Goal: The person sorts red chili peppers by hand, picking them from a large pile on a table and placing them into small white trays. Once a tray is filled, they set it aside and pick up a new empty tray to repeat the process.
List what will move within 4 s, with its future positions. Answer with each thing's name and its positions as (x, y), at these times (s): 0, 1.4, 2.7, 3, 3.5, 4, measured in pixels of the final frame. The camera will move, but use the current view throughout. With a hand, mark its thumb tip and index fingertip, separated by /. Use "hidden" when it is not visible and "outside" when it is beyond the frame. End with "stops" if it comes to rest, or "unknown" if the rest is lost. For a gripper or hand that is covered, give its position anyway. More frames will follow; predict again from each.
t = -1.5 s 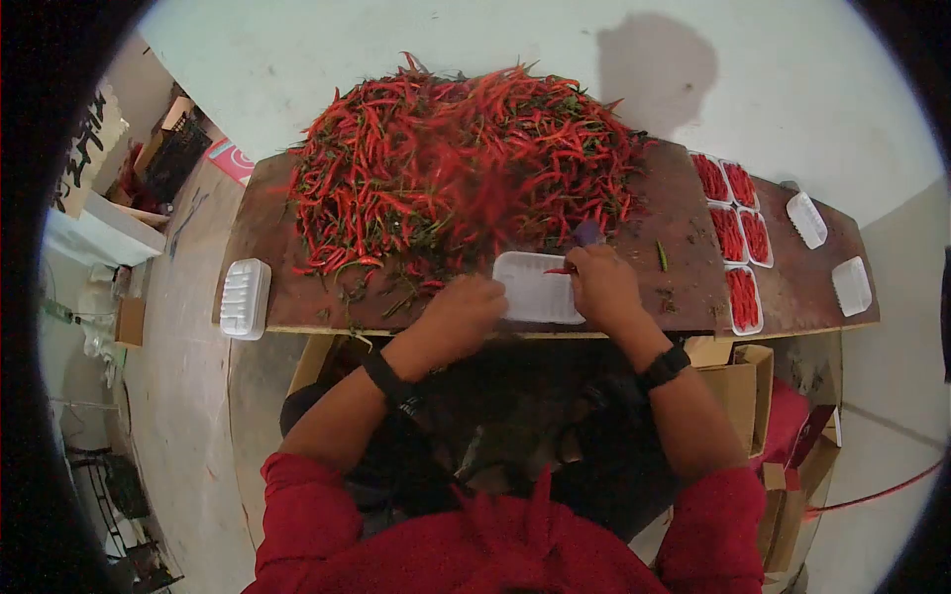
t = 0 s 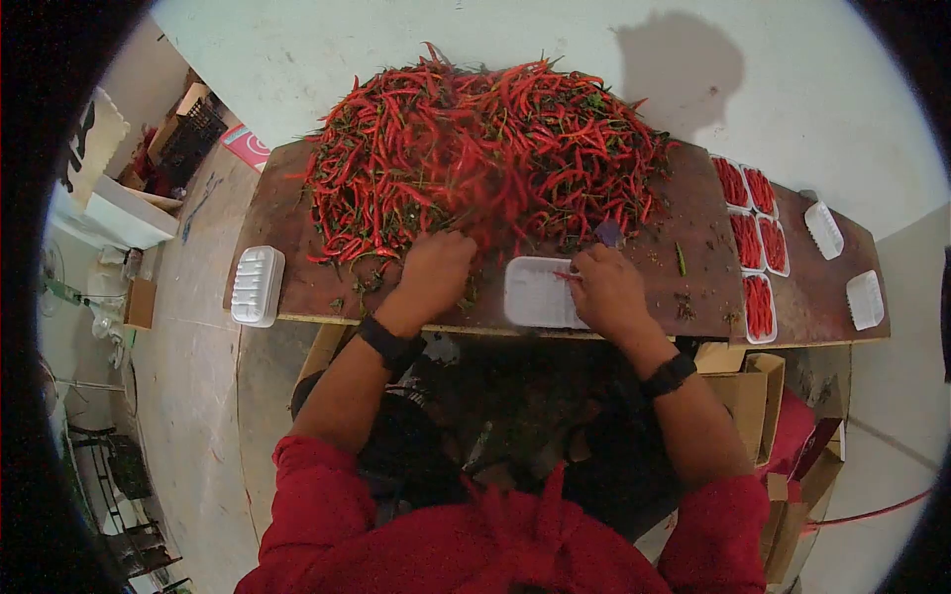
red chili pepper: hidden (489, 262) (510, 308) (539, 303) (562, 274) (566, 267)
left hand: (465, 265)/(468, 249) (509, 262)/(506, 249) (512, 293)/(511, 282) (528, 283)/(526, 281) (541, 279)/(534, 271) (535, 274)/(534, 262)
right hand: (577, 284)/(581, 270) (549, 284)/(551, 272) (543, 364)/(548, 347) (552, 309)/(556, 299) (564, 288)/(564, 281) (589, 284)/(588, 267)

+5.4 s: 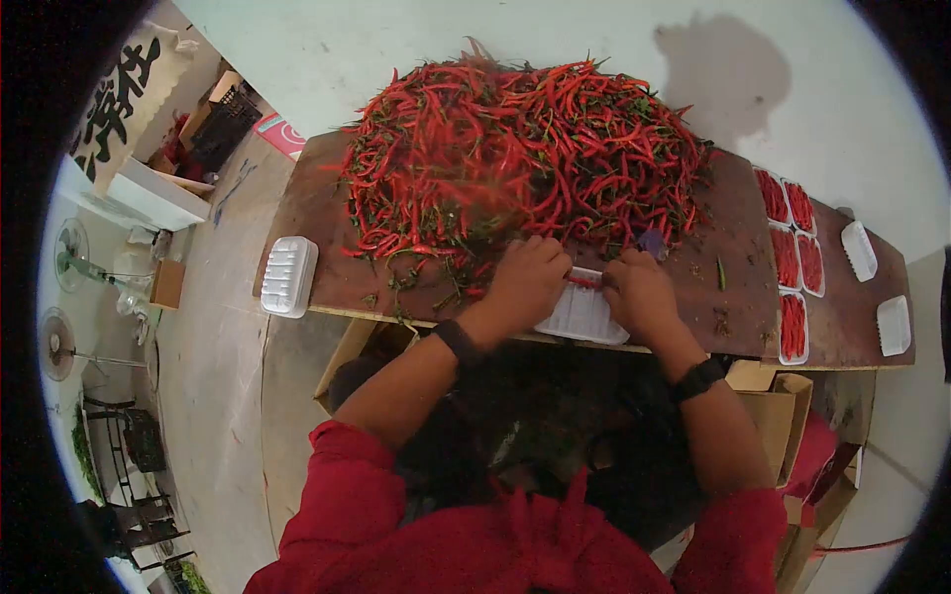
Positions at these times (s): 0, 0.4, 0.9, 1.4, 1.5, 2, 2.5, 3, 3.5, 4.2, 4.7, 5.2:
red chili pepper: hidden hidden hidden (556, 242) (570, 258) (570, 284) (598, 266) (579, 274) (575, 267) (596, 285) (603, 288) (602, 288)
left hand: (559, 280)/(560, 272) (558, 273)/(557, 258) (526, 242)/(532, 227) (523, 247)/(527, 232) (535, 262)/(538, 246) (555, 283)/(557, 267) (577, 304)/(579, 292) (580, 301)/(577, 292) (573, 375)/(577, 370) (582, 292)/(579, 281) stops
right hand: (611, 291)/(611, 279) (614, 292)/(617, 278) (614, 291)/(617, 277) (602, 275)/(606, 252) (596, 279)/(600, 259) (581, 305)/(578, 308) (596, 284)/(594, 291) (588, 305)/(584, 285) (595, 304)/(596, 289) (617, 293)/(615, 287) (620, 292)/(619, 282) (623, 297)/(624, 286)

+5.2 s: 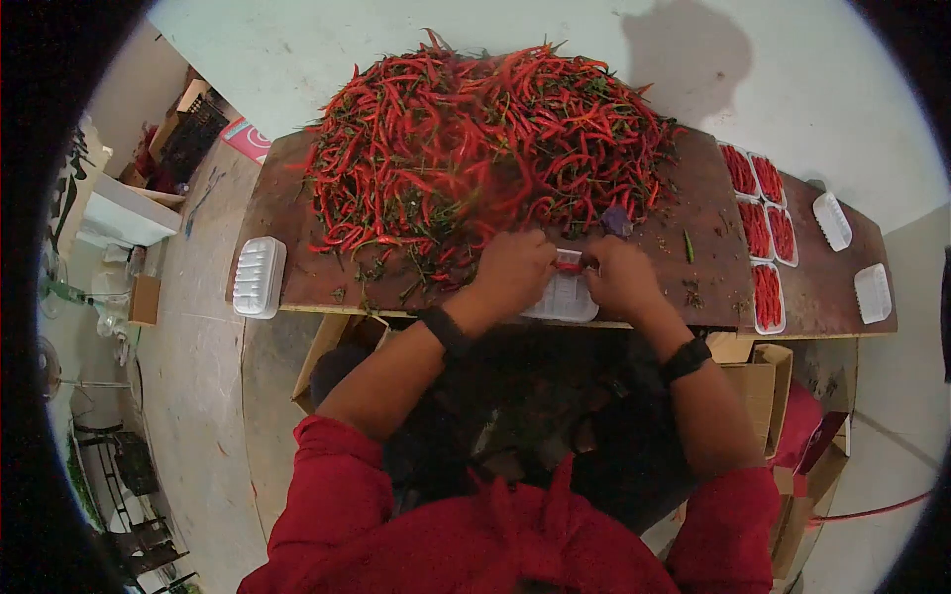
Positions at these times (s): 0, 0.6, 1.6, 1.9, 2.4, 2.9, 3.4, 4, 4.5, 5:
red chili pepper: hidden hidden (488, 317) (509, 343) (533, 304) (528, 269) (556, 270) (548, 267) (549, 265) (531, 267)
left hand: (550, 269)/(544, 265) (524, 248)/(522, 239) (491, 302)/(486, 297) (510, 320)/(505, 314) (541, 310)/(532, 301) (525, 278)/(529, 256) (530, 275)/(536, 265) (528, 273)/(533, 261) (525, 269)/(528, 262) (472, 240)/(459, 233)
right hand: (589, 274)/(589, 263) (586, 271)/(590, 258) (522, 340)/(522, 321) (528, 347)/(531, 334) (549, 328)/(553, 317) (545, 345)/(550, 334) (578, 286)/(580, 276) (566, 294)/(563, 278) (563, 297)/(556, 276) (568, 293)/(562, 270)

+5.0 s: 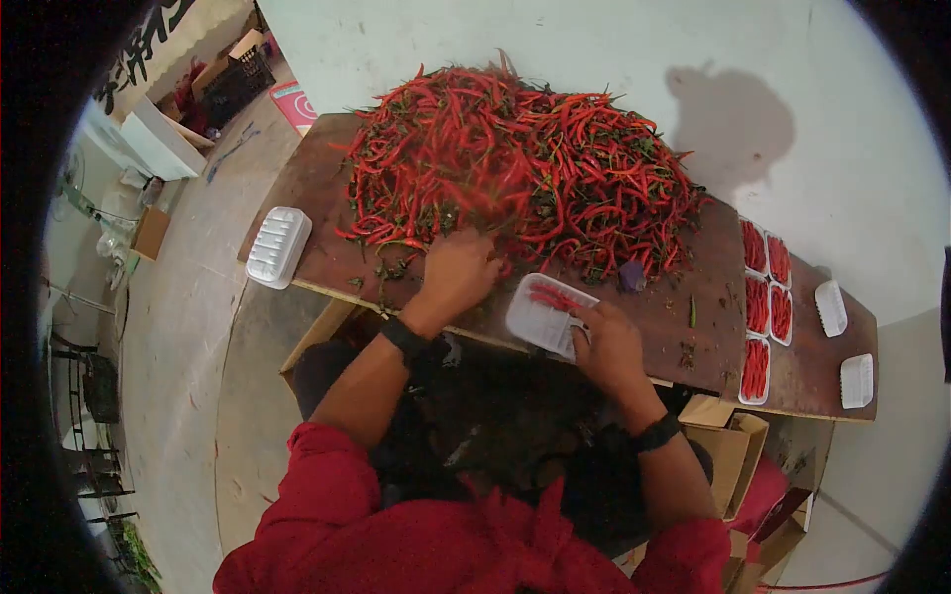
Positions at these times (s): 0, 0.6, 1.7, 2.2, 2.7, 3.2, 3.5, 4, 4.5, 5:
red chili pepper: hidden (502, 277) (532, 351) (625, 314) (600, 307) (598, 301) (596, 307) stops
left hand: (499, 264)/(488, 254) (499, 287)/(493, 272) (522, 358)/(519, 349) (513, 385)/(512, 376) (509, 385)/(509, 373) unknown
right hand: (577, 333)/(576, 311) (556, 333)/(557, 315) (538, 362)/(535, 350) (625, 315)/(626, 300) (605, 313)/(606, 300) (606, 305)/(606, 291) (609, 306)/(603, 287) (604, 309)/(601, 297) (611, 301)/(610, 290) (598, 312)/(597, 299)

